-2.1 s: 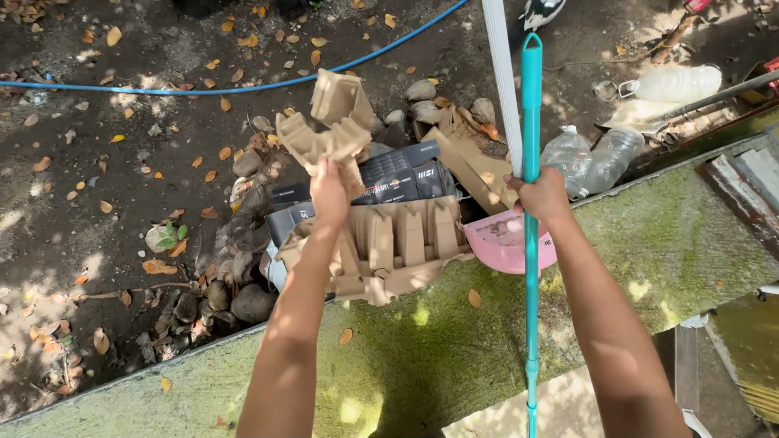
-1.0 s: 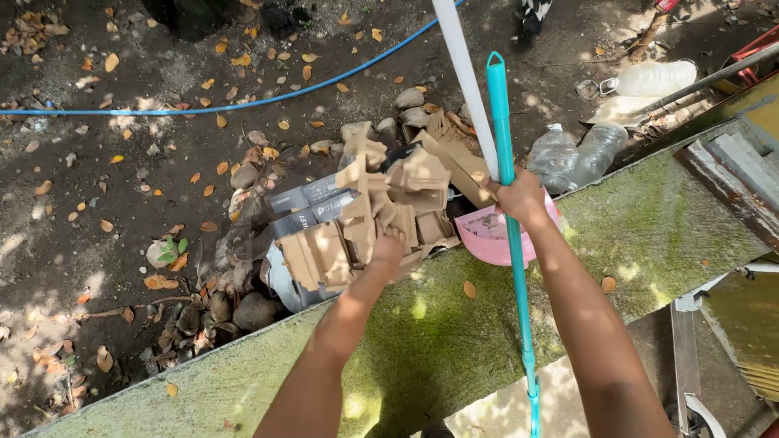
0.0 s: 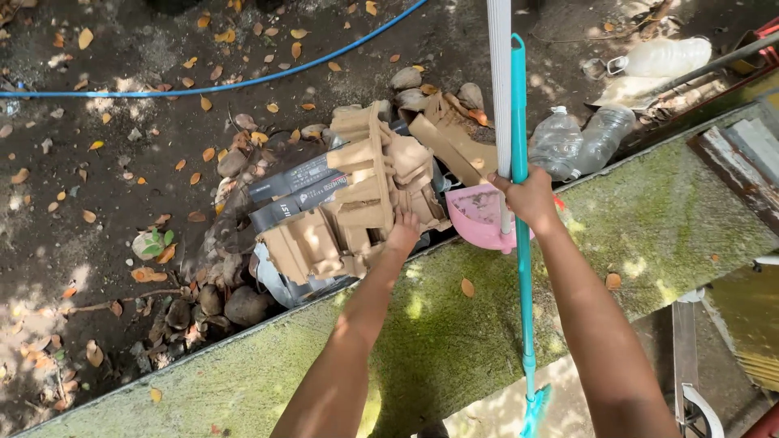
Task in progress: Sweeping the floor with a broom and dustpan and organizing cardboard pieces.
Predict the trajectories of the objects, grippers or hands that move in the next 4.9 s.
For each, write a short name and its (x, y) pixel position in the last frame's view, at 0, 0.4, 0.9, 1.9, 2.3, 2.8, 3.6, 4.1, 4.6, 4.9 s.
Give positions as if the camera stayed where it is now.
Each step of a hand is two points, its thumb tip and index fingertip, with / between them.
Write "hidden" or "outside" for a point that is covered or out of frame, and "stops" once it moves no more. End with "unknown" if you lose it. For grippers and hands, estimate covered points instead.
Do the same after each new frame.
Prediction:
teal broom: (523, 249) (573, 297) outside outside outside outside outside outside outside outside
pink long-handled dustpan: (484, 217) (563, 265) outside outside outside outside outside outside outside outside
left hand: (409, 233)/(413, 219) (425, 245)/(435, 221) (613, 387)/(657, 360) outside outside outside outside outside outside outside
right hand: (491, 177)/(504, 187) (564, 209)/(573, 216) outside outside outside outside outside outside outside outside

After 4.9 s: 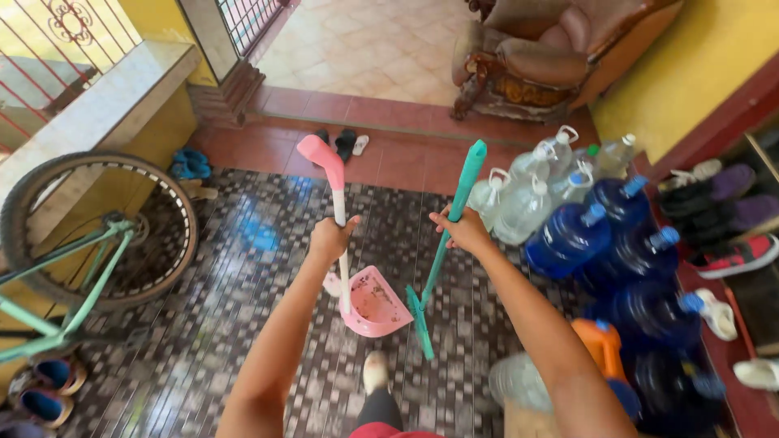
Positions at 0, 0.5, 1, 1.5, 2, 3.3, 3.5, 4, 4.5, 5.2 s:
teal broom: (444, 241) (452, 95) (452, 13) outside outside outside outside outside outside outside
pink long-handled dustpan: (371, 302) (394, 126) (411, 33) outside outside outside outside outside outside outside
left hand: (359, 220)/(339, 237) (391, 72)/(381, 90) outside/(393, 13) outside outside outside outside outside outside outside
right hand: (432, 215)/(440, 224) (446, 80)/(450, 90) outside/(451, 8) outside outside outside outside outside outside outside

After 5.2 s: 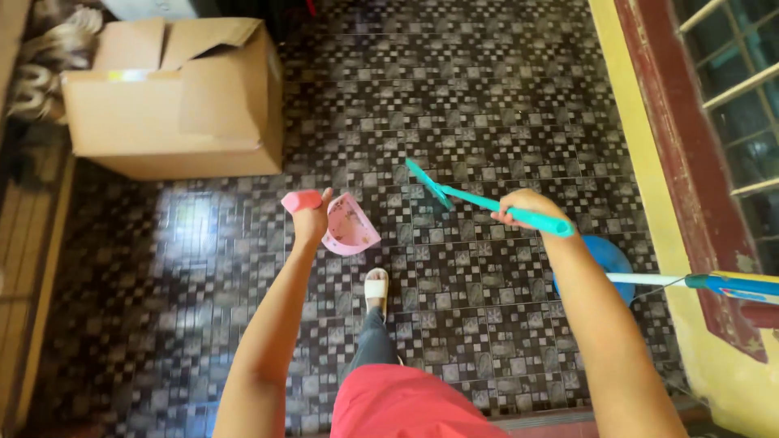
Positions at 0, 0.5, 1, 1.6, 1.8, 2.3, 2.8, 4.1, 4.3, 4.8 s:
teal broom: (484, 203) (526, 93) outside outside outside outside outside outside outside outside
pink long-handled dustpan: (347, 226) (419, 99) (482, 11) outside outside outside outside outside (500, 2) (490, 27)
left hand: (331, 190)/(323, 209) (413, 57)/(400, 72) outside outside outside outside outside outside outside/(476, 11) (468, 19)/(462, 34)
right hand: (501, 209)/(498, 215) (543, 106)/(539, 109) (591, 7)/(589, 12) outside outside outside outside outside outside outside

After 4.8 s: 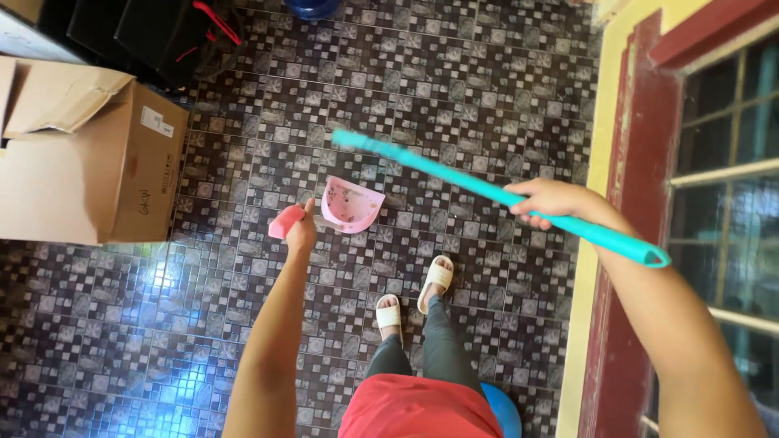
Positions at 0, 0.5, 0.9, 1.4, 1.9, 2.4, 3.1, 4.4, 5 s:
teal broom: (481, 187) (480, 238) (537, 220) (535, 266) (517, 223) (472, 203) (338, 185) (189, 218) (222, 299)
pink long-handled dustpan: (349, 206) (370, 226) (380, 229) (392, 243) (360, 263) (334, 274) (237, 249) (182, 342) (162, 375)
left hand: (312, 200)/(310, 210) (343, 216)/(336, 228) (356, 222)/(348, 233) (377, 228)/(366, 239) (334, 249)/(331, 261) (292, 264)/(291, 280) (199, 260)/(206, 275) (139, 374)/(154, 383) (128, 399)/(140, 410)
right hand: (512, 214)/(495, 201) (496, 261)/(493, 252) (562, 254)/(550, 237) (566, 285)/(548, 274) (544, 243)/(535, 236) (508, 214)/(489, 209) (361, 195)/(356, 188) (218, 221)/(215, 216) (242, 306)/(233, 296)

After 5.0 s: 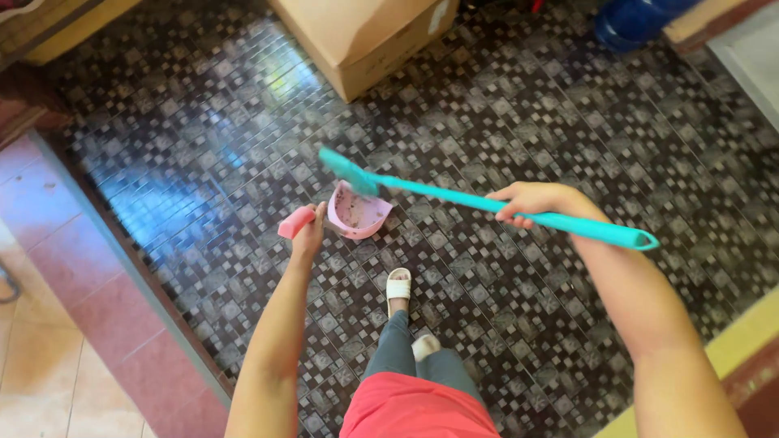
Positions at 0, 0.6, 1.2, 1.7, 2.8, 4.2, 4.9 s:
teal broom: (477, 202) (513, 325) (603, 354) outside outside outside outside
pink long-handled dustpan: (357, 211) (410, 286) (440, 312) (452, 327) (496, 403) (492, 422) (484, 414)
left hand: (324, 205)/(319, 220) (387, 273)/(378, 279) (422, 302)/(410, 300) (443, 318)/(432, 316) (490, 385)/(479, 374) (501, 403)/(492, 392) (496, 402)/(486, 386)
right hand: (500, 222)/(480, 205) (525, 355)/(520, 337) (584, 389)/(588, 383) outside outside outside outside

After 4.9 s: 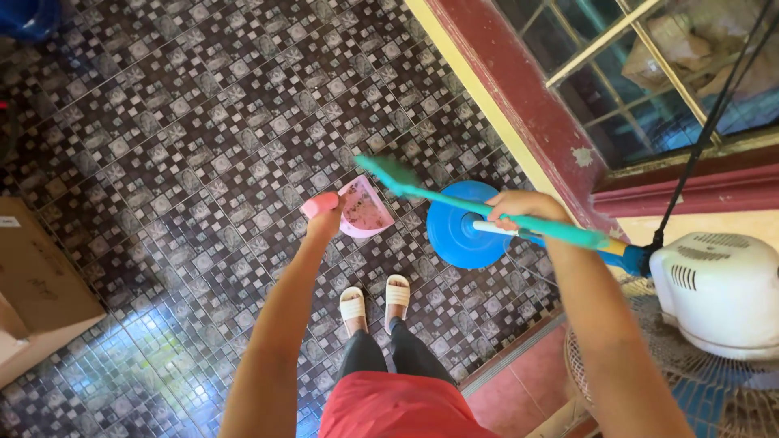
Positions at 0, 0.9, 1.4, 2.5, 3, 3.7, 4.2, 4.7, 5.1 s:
teal broom: (475, 207) (372, 95) (336, 184) (366, 294) (348, 394) (396, 428) (487, 425) outside outside
pink long-handled dustpan: (362, 208) (233, 162) (233, 183) (224, 322) (240, 355) (295, 371) (353, 382) (399, 389) (472, 397)
left hand: (344, 198)/(339, 203) (201, 168)/(203, 181) (194, 186)/(197, 198) (180, 335)/(185, 340) (202, 358)/(200, 359) (268, 372)/(263, 367) (324, 377)/(316, 373) (383, 375)/(372, 368) (449, 384)/(439, 374)
right hand: (491, 217)/(487, 212) (377, 121)/(381, 124) (355, 195)/(349, 189) (389, 337)/(387, 299) (361, 427)/(360, 399) outside outside outside outside

